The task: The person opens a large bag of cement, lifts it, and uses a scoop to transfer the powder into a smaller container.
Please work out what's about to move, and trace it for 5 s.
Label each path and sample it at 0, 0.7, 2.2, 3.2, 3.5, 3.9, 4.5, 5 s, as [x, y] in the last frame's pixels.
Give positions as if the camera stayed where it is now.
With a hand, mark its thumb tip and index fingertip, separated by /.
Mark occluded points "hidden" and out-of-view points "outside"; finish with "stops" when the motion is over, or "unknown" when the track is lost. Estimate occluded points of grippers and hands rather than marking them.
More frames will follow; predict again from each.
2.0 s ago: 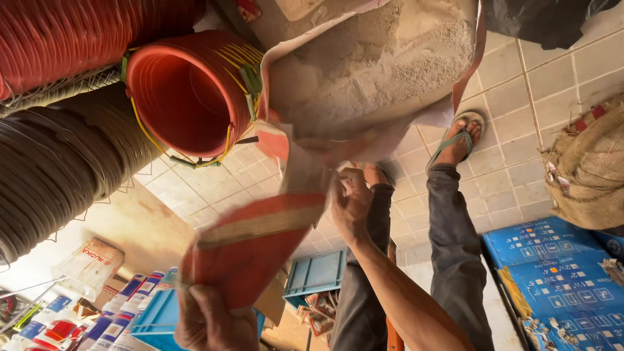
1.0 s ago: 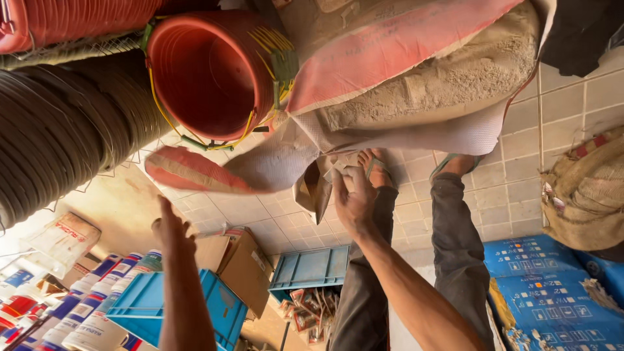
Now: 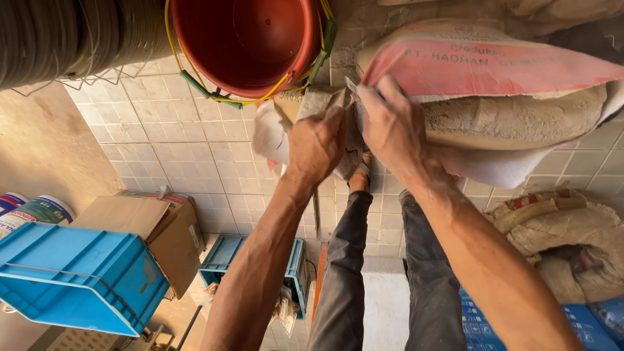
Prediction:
large red and white cement sack: [483, 102] [480, 107] [478, 107] [478, 107] [478, 107] [468, 120] [472, 129] [472, 129]
torn red and white sack strip: [278, 135] [292, 164] [266, 147] [266, 147] [266, 147] [266, 147] [266, 147] hidden
small cutting blade: [352, 87] [352, 141] [342, 184] hidden hidden hidden hidden hidden
left hand: [343, 127]/[341, 131] [313, 165]/[315, 167] [337, 214]/[338, 214] [408, 228]/[410, 235] [455, 215]/[457, 226] [436, 191]/[435, 195] [470, 231]/[469, 230] [554, 164]/[545, 172]
right hand: [368, 109]/[360, 99] [362, 163]/[357, 158] [342, 190]/[351, 185] unknown

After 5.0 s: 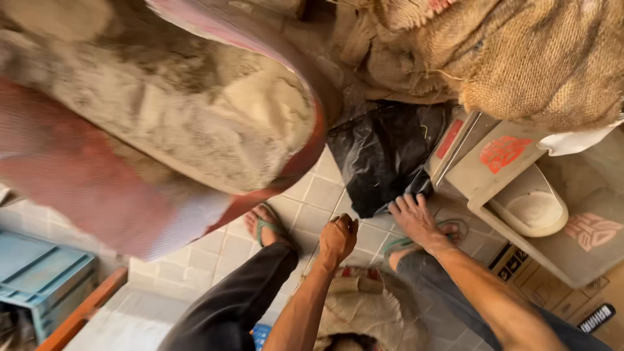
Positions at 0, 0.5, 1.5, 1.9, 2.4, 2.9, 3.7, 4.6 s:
black plastic bag: [382, 161] [372, 172] [345, 274] [317, 304] [321, 291] [346, 289] [361, 309] [358, 261]
left hand: [358, 225]/[351, 231] [375, 195]/[378, 197] [355, 260]/[361, 263] [309, 254]/[311, 257] [322, 261]/[327, 264] [347, 277]/[345, 271] [347, 294]/[314, 270] [311, 249]/[316, 240]
right hand: [394, 214]/[391, 208] [374, 207]/[383, 202] [358, 231]/[368, 232] [306, 283]/[330, 273] [331, 276]/[338, 260] [347, 245]/[353, 242] [387, 237]/[409, 244] [328, 230]/[340, 204]

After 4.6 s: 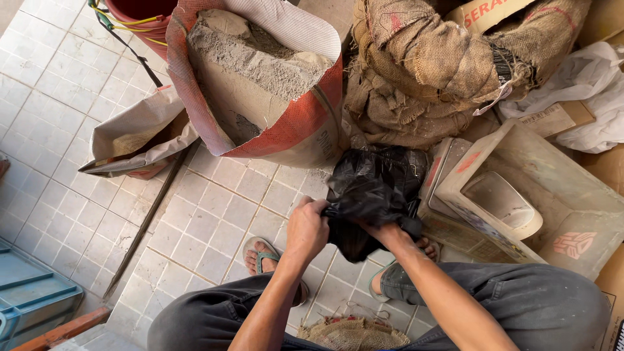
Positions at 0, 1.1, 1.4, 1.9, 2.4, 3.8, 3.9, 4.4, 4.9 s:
black plastic bag: [366, 213] [333, 232] [271, 236] [194, 252] [201, 255] [263, 221] [262, 219] [274, 221] [284, 215]
beige rectangular plastic tub: [531, 200] [531, 200] [532, 206] [340, 233] [274, 216] stops
white plastic scoop: [504, 206] [504, 206] [504, 206] [330, 213] hidden [272, 214] [259, 217] [254, 199] [308, 40]
left hand: [325, 225]/[329, 218] [297, 236]/[295, 233] [241, 236]/[223, 241] [144, 276]/[123, 263] [183, 270]/[177, 251] [258, 246]/[248, 210] [259, 244]/[249, 209] [268, 239]/[256, 208] [278, 207]/[262, 198]
right hand: [340, 206]/[350, 199] [438, 210]/[451, 189] [486, 226]/[484, 230] [333, 289]/[333, 287] [243, 249]/[232, 243] [307, 226]/[309, 225] [284, 226]/[287, 219] [289, 212]/[299, 206] [314, 29]/[356, 15]

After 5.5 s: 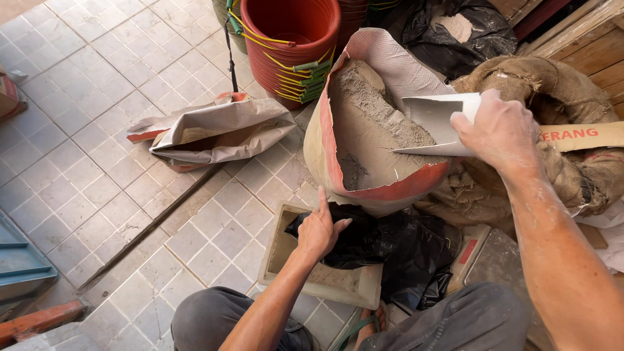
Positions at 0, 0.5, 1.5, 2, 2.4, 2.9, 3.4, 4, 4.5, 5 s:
black plastic bag: [351, 237] [350, 234] [335, 245] [338, 254] [326, 261] [322, 253] [343, 268] [337, 261] [339, 252] [339, 248]
white plastic scoop: [439, 125] [397, 125] [418, 113] [437, 207] [371, 262] [327, 249] [364, 251] [392, 265] [401, 254] [463, 151]
left hand: [351, 226]/[323, 193] [353, 220]/[328, 182] [325, 237]/[307, 221] [325, 236]/[314, 242] [326, 240]/[319, 243] [323, 242]/[316, 242] [342, 259]/[337, 265] [317, 255]/[312, 258] [306, 245]/[315, 241] [306, 246]/[309, 242]
right hand: [459, 119]/[486, 118] [413, 113]/[428, 114] [448, 128]/[450, 131] [481, 226]/[472, 225] [393, 276]/[399, 271] [320, 268]/[330, 254] [359, 268]/[372, 259] [406, 269]/[419, 260] [429, 270]/[438, 265] [492, 160]/[507, 159]

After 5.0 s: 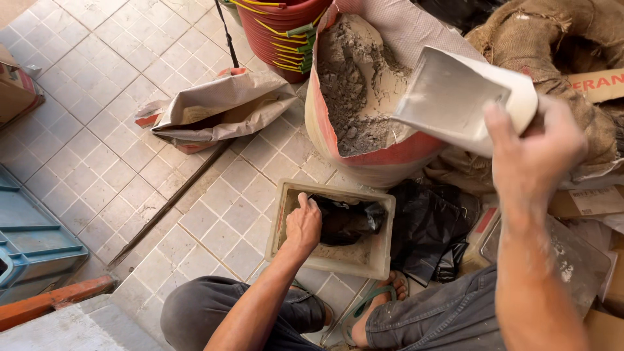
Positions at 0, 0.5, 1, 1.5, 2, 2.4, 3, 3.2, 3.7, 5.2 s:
black plastic bag: [343, 220] [344, 220] [345, 220] [346, 220] [344, 222] [331, 224] [345, 218] [327, 225] [339, 224] [341, 223]
white plastic scoop: [463, 102] [402, 60] [372, 58] [397, 65] [444, 114] [386, 225] [325, 216] [347, 212] [440, 176] [424, 98]
left hand: [309, 220]/[312, 215] [312, 225]/[315, 214] [320, 221]/[320, 206] [318, 224]/[320, 209] [314, 232]/[315, 210] [307, 241]/[312, 208] [306, 235]/[314, 211] [304, 232]/[310, 213] [307, 231]/[312, 212] [312, 230]/[316, 208]
right hand: [496, 109]/[514, 108] [423, 47]/[435, 49] [384, 49]/[397, 57] [436, 65]/[440, 74] [497, 124]/[498, 122] [418, 232]/[421, 230] [319, 231]/[330, 218] [339, 226]/[353, 215] [475, 188]/[493, 180] [474, 108]/[476, 116]

